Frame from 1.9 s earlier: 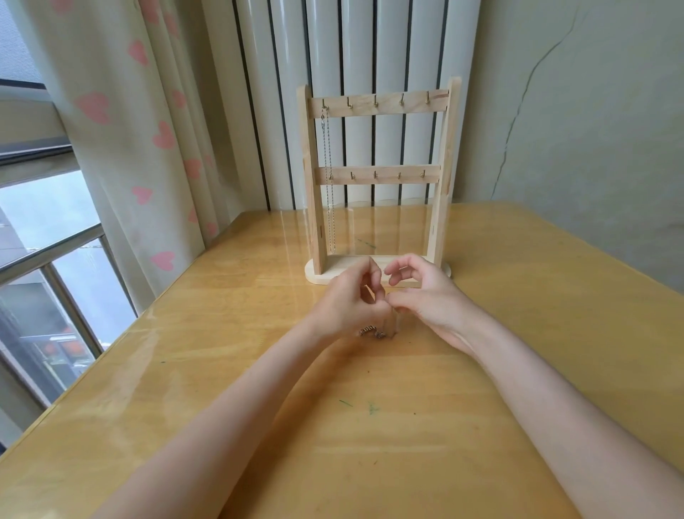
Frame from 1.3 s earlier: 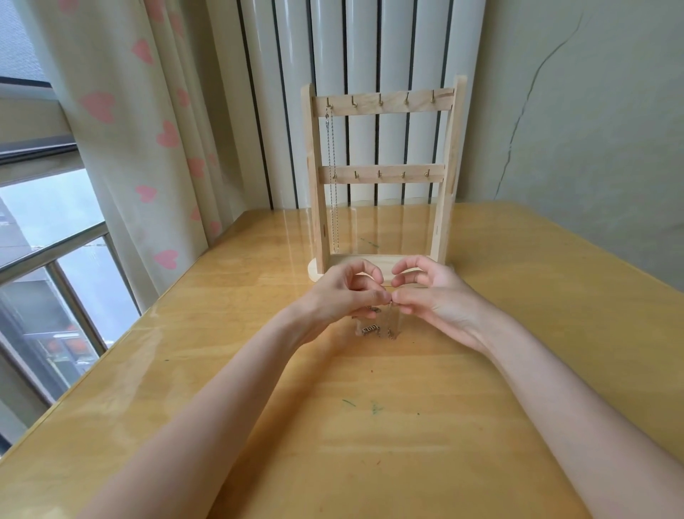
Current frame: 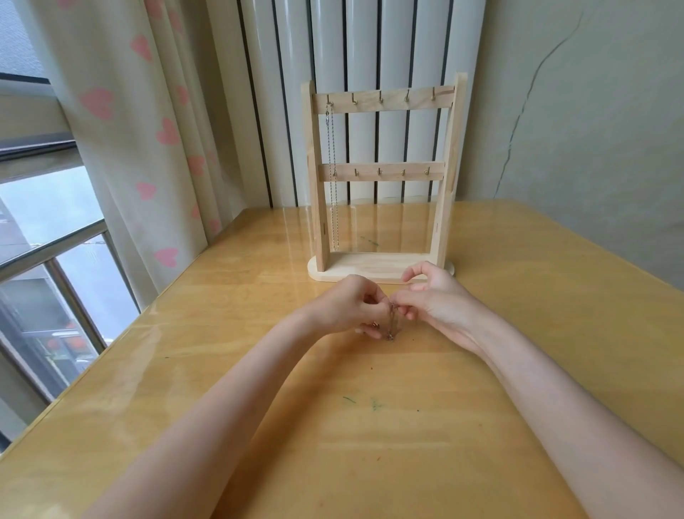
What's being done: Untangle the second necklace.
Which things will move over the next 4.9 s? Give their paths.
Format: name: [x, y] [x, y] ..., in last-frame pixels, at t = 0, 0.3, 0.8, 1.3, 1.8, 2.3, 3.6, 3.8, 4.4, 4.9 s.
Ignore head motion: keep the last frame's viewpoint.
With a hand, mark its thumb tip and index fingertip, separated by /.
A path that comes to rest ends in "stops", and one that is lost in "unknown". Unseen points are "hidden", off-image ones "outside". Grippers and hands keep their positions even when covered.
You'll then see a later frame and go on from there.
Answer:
thin silver chain necklace: [391, 320] [389, 317] [389, 322] [389, 301] [392, 311] [391, 311] [385, 286] [383, 271] [383, 292] [384, 293]
left hand: [387, 312]/[388, 322] [380, 297]/[379, 306] [381, 312]/[388, 311] [382, 279]/[386, 277] [398, 291]/[400, 291] [394, 297]/[391, 299] [374, 259]/[369, 262] [365, 261]/[358, 263] [379, 264]/[383, 267] [376, 263]/[381, 264]
right hand: [390, 303]/[398, 281] [389, 306]/[391, 284] [385, 302]/[389, 308] [388, 289]/[385, 292] [388, 289]/[387, 298] [388, 297]/[386, 297] [384, 296]/[389, 303] [397, 282]/[396, 286] [389, 288]/[384, 279] [389, 281]/[387, 269]

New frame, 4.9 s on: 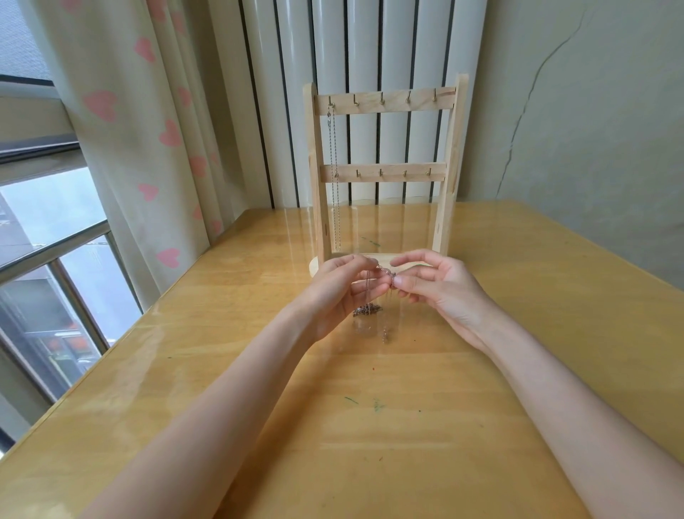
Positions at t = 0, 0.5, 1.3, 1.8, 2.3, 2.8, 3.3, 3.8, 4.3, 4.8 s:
thin silver chain necklace: [386, 293] [387, 303] [384, 316] [384, 324] [382, 318] [379, 332] [379, 334] [378, 325] stops
left hand: [378, 264]/[383, 265] [390, 270]/[389, 276] [382, 287]/[386, 296] [380, 303]/[382, 307] [387, 292]/[386, 296] [381, 294]/[382, 296] [388, 302]/[389, 306] [382, 284]/[383, 289] stops
right hand: [391, 282]/[389, 269] [393, 281]/[393, 275] [389, 287]/[389, 286] [388, 299]/[387, 305] [386, 294]/[382, 292] [390, 299]/[387, 302] [392, 299]/[394, 308] [382, 291]/[384, 286] [385, 295]/[384, 295] [385, 287]/[386, 284]

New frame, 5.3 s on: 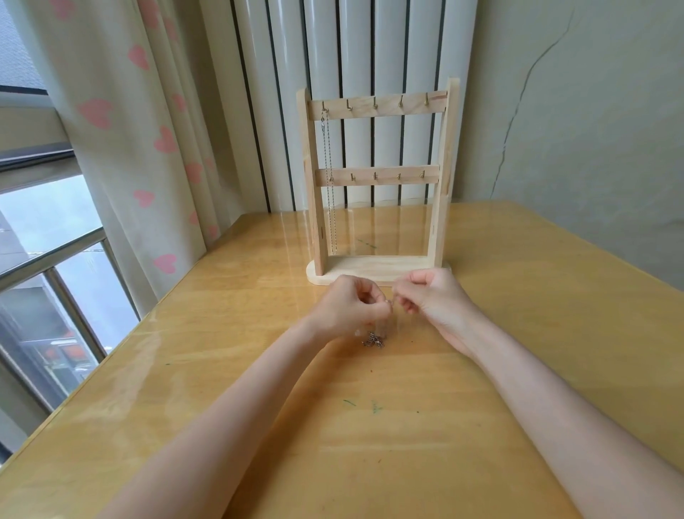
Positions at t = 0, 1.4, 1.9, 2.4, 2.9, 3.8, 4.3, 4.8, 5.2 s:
left hand: [383, 310]/[386, 312] [381, 289]/[387, 286] [392, 286]/[389, 289] [385, 293]/[386, 299] [383, 283]/[378, 284] [375, 297]/[377, 300] [388, 291]/[390, 291] [381, 297]/[383, 303] [388, 309]/[391, 313]
right hand: [394, 293]/[393, 300] [384, 291]/[382, 293] [388, 285]/[383, 293] [383, 291]/[374, 298] [388, 286]/[385, 295] [378, 288]/[377, 302] [387, 282]/[379, 293] [384, 293]/[384, 297] [394, 307]/[393, 314]

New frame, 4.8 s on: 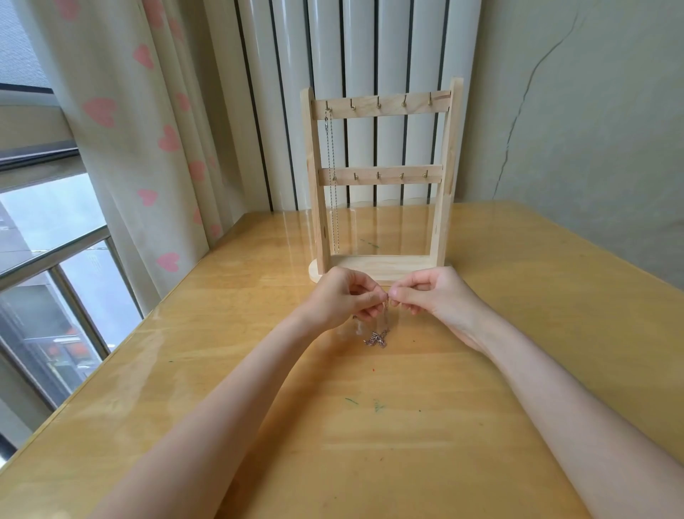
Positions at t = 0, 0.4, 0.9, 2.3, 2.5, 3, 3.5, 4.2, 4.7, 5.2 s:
thin silver chain necklace: [381, 327] [381, 333] [381, 331] [384, 333] [384, 332] [384, 332] [384, 325] [387, 316] [389, 305] [390, 308]
left hand: [383, 297]/[385, 302] [391, 308]/[393, 312] [385, 298]/[390, 298] [390, 291]/[383, 280] [389, 283]/[378, 269] [390, 291]/[399, 285] [384, 274]/[389, 281] [387, 288]/[384, 290] [387, 276]/[384, 273] [389, 287]/[389, 285]
right hand: [387, 293]/[387, 297] [396, 307]/[395, 313] [395, 296]/[405, 294] [392, 294]/[399, 293] [395, 291]/[401, 290] [391, 295]/[395, 295] [390, 286]/[395, 287] [392, 281]/[392, 281] [393, 279]/[387, 270] [389, 289]/[385, 286]

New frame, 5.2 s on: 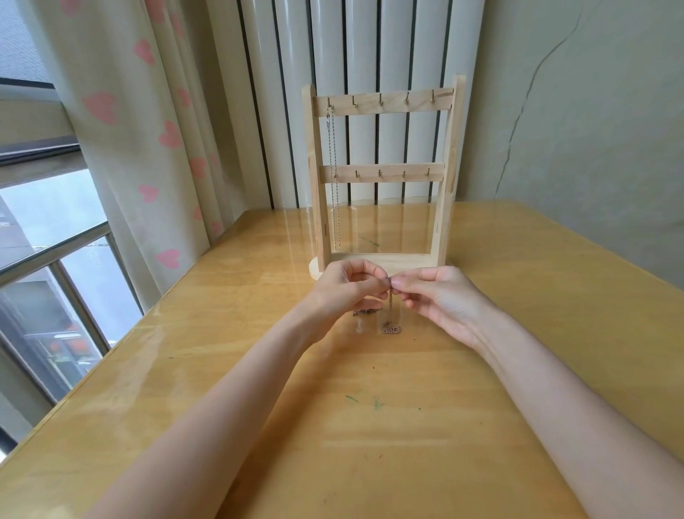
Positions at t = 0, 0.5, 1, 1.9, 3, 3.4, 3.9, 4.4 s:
thin silver chain necklace: [390, 306] [386, 299] [381, 286] [384, 289] [378, 285] [375, 289] [395, 291] [394, 292]
left hand: [389, 285]/[390, 283] [378, 275]/[374, 271] [381, 265]/[373, 253] [377, 266]/[374, 287] [365, 254]/[379, 276] [374, 256]/[382, 285] [379, 276]/[391, 287] [395, 287]/[390, 293]
right hand: [389, 287]/[386, 284] [396, 280]/[395, 278] [382, 284]/[378, 283] [401, 278]/[398, 282] [391, 278]/[385, 270] [373, 288]/[373, 285] [395, 286]/[401, 287] [387, 282]/[383, 293]

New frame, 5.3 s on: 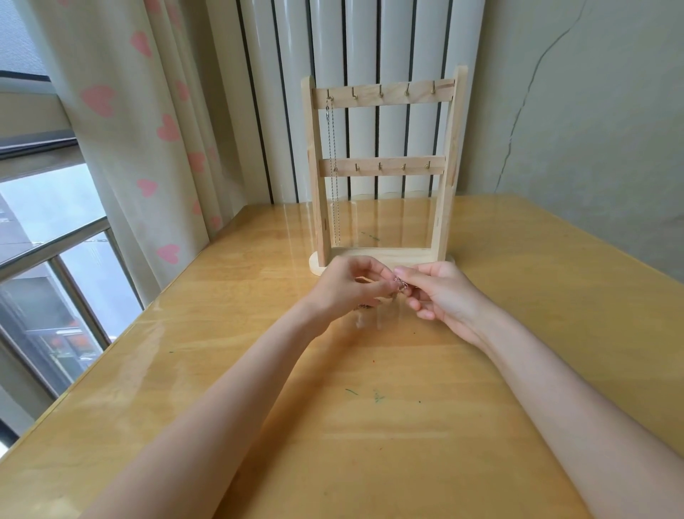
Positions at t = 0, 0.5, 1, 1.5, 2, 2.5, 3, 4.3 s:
thin silver chain necklace: [402, 287] [392, 290] [384, 289] [388, 283] [387, 276] [377, 264] [380, 277] [385, 280]
left hand: [395, 289]/[394, 283] [386, 284]/[388, 286] [384, 275]/[386, 284] [377, 278]/[373, 281] [379, 270]/[378, 273] [355, 259]/[354, 260] [382, 265]/[375, 264] [380, 262]/[382, 269]
right hand: [390, 273]/[390, 286] [392, 277]/[390, 287] [381, 288]/[384, 290] [406, 277]/[416, 264] [408, 267]/[402, 272] [407, 270]/[411, 273] [380, 271]/[379, 270] [390, 287]/[391, 284]

